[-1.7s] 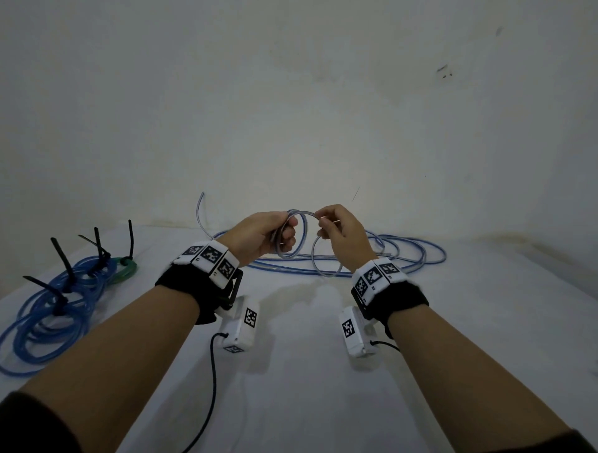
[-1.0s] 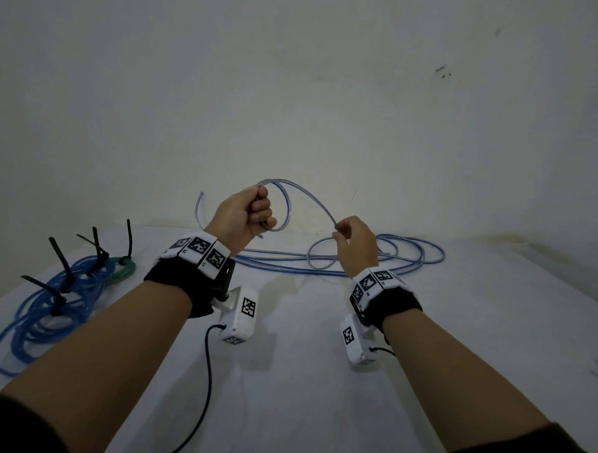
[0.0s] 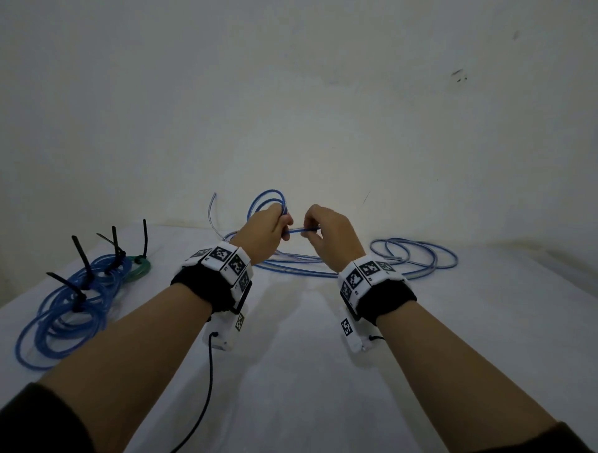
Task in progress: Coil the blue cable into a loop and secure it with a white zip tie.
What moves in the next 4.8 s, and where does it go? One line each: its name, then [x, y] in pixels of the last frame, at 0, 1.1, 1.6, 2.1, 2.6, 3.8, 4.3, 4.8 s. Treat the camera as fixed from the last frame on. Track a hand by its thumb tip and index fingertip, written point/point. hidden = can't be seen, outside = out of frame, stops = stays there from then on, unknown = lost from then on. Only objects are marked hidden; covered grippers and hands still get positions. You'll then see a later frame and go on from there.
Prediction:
blue cable: [270, 206] [290, 223] [282, 199] [274, 192] [276, 206] [298, 231] [281, 215] [283, 215]
left hand: [286, 212]/[288, 224] [282, 201]/[277, 226] [261, 179]/[264, 199] [269, 179]/[280, 189] [290, 214]/[287, 225] [294, 210]/[302, 231] [265, 196]/[272, 202] [265, 188]/[279, 197]
right hand: [304, 233]/[308, 228] [314, 221]/[312, 226] [352, 225]/[349, 222] [321, 235]/[313, 240] [292, 248]/[296, 241] [317, 217]/[316, 224] [330, 237]/[328, 232] [311, 249]/[307, 243]

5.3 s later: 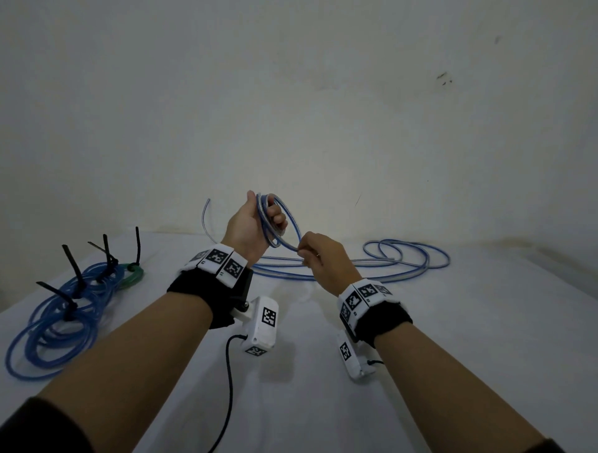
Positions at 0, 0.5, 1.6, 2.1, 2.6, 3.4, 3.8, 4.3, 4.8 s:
blue cable: [276, 220] [296, 231] [347, 257] [390, 261] [508, 292] [586, 318] [575, 315] [485, 280] [356, 247]
white zip tie: hidden hidden hidden hidden hidden outside outside [542, 297] [384, 225]
left hand: [250, 190]/[276, 201] [289, 196]/[291, 226] [345, 213]/[346, 240] [386, 220]/[390, 230] [505, 247]/[512, 274] [578, 273]/[581, 297] [567, 271]/[569, 295] [477, 240]/[479, 263] [342, 214]/[348, 235]
right hand: [303, 250]/[302, 254] [315, 220]/[316, 208] [359, 225]/[361, 228] [405, 228]/[412, 233] [524, 258]/[538, 264] outside outside [535, 283]/[534, 278] [373, 248]/[372, 254]

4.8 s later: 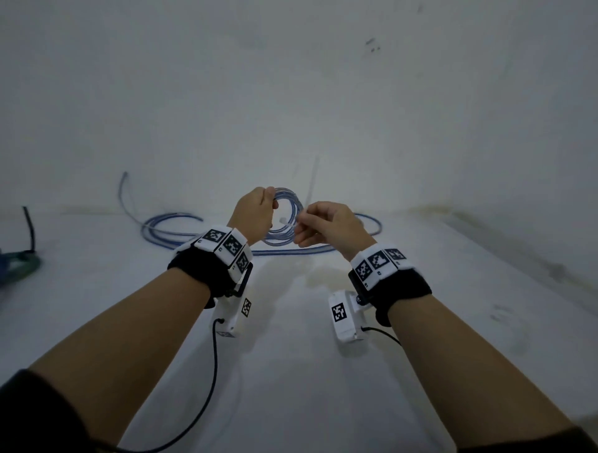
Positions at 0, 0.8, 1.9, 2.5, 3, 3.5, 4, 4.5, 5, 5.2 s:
blue cable: [283, 217] [240, 212] [255, 215] [256, 215] [259, 216] [259, 215] [261, 222] [260, 236] [271, 244] [279, 244]
white zip tie: [309, 192] [264, 184] [262, 193] [264, 194] [266, 195] [269, 200] [272, 207] [274, 211] [285, 217] [290, 218]
left hand: [268, 183]/[275, 204] [238, 181]/[240, 194] [250, 189]/[254, 198] [253, 190]/[257, 196] [257, 192]/[260, 193] [261, 194]/[261, 198] [265, 200]/[267, 203] [269, 206]/[273, 210] [277, 211]/[280, 217] [284, 209]/[286, 216]
right hand: [299, 216]/[298, 222] [261, 186]/[251, 196] [270, 195]/[270, 200] [270, 198]/[270, 203] [273, 198]/[273, 204] [272, 192]/[271, 200] [275, 199]/[275, 199] [284, 199]/[280, 204] [292, 203]/[294, 206] [298, 202]/[300, 205]

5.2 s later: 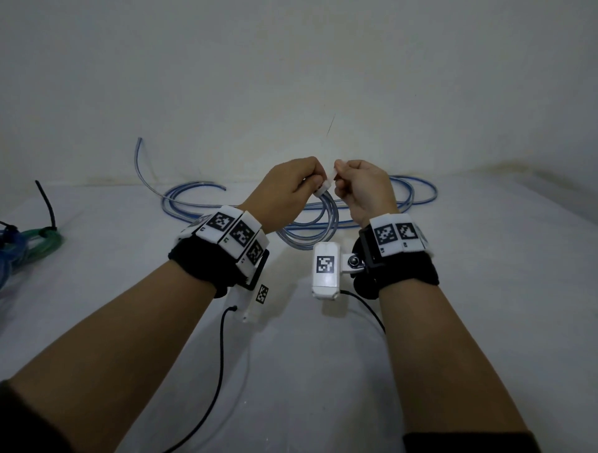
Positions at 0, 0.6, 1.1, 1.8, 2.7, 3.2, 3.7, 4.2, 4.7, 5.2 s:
blue cable: [310, 222] [282, 228] [233, 223] [87, 187] [73, 238] [78, 241] [84, 244] stops
white zip tie: [325, 186] [304, 185] [251, 176] [105, 150] [81, 212] [92, 220] [103, 228] stops
blue cable: [341, 205] [341, 205] [341, 205] [341, 205] [341, 205] [341, 205] [341, 205] [257, 149] [271, 114] [284, 110]
left hand: [316, 175]/[320, 184] [293, 178]/[295, 188] [245, 174]/[245, 179] [89, 155]/[114, 145] [32, 165]/[39, 169] [144, 170]/[149, 174] [203, 198]/[207, 184] [223, 172]/[236, 173] [226, 171]/[233, 182] [236, 153]/[248, 157]
right hand: [335, 165]/[338, 168] [312, 164]/[311, 173] [255, 164]/[258, 167] [124, 162]/[118, 158] [95, 224]/[107, 227] [213, 239]/[230, 225] [256, 201]/[254, 200] [278, 163]/[275, 141] [325, 127]/[326, 137] [337, 163]/[338, 166]

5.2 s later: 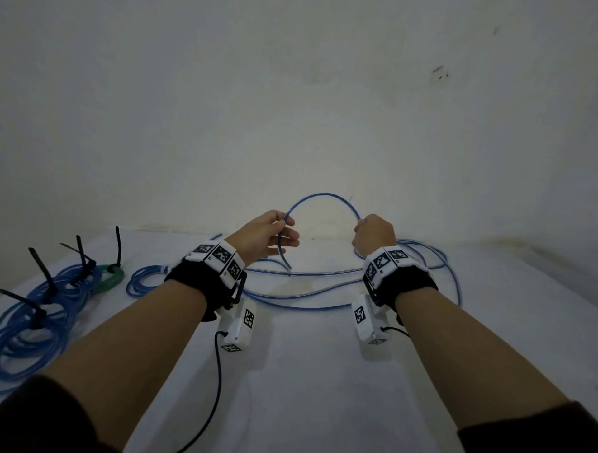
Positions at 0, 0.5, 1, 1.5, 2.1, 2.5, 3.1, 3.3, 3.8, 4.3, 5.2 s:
blue cable: [324, 194] [310, 209] [294, 224] [307, 237] [287, 221] [274, 214] [246, 208] [236, 203] [250, 224] [266, 238] [264, 238]
left hand: [283, 220]/[293, 224] [295, 195]/[305, 186] [302, 219]/[301, 234] [303, 220]/[302, 246] [272, 192]/[273, 216] [263, 195]/[270, 210] [257, 194]/[266, 202] [261, 198]/[266, 208] [264, 209]/[266, 222] [271, 223]/[276, 249] [270, 215]/[278, 238]
right hand: [358, 231]/[358, 233] [332, 239]/[323, 243] [316, 251]/[305, 242] [320, 224]/[315, 228] [336, 234]/[338, 232] [337, 231]/[336, 228] [283, 238]/[280, 244] [274, 246]/[274, 236] [291, 233]/[298, 229] [293, 217]/[293, 232] [320, 201]/[316, 204]

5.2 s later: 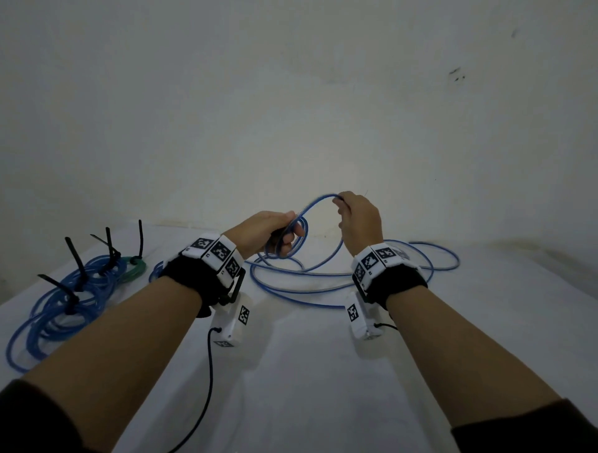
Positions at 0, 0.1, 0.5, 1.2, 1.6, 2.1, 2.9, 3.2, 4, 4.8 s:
blue cable: [297, 230] [298, 229] [296, 219] [286, 201] [268, 183] [273, 176] [276, 204] [292, 224] [299, 221] [298, 212]
left hand: [291, 211]/[300, 234] [289, 205]/[299, 230] [284, 197]/[287, 213] [271, 180]/[276, 194] [258, 161]/[270, 174] [275, 168]/[283, 176] [294, 216]/[288, 222] [293, 221]/[288, 235] [291, 194]/[296, 210] [272, 180]/[300, 197]
right hand: [339, 199]/[334, 202] [336, 199]/[332, 202] [329, 208]/[325, 213] [356, 198]/[353, 200] [319, 215]/[311, 210] [317, 230]/[312, 227] [302, 236]/[303, 228] [313, 238]/[319, 240] [339, 237]/[335, 233] [323, 241]/[315, 240]

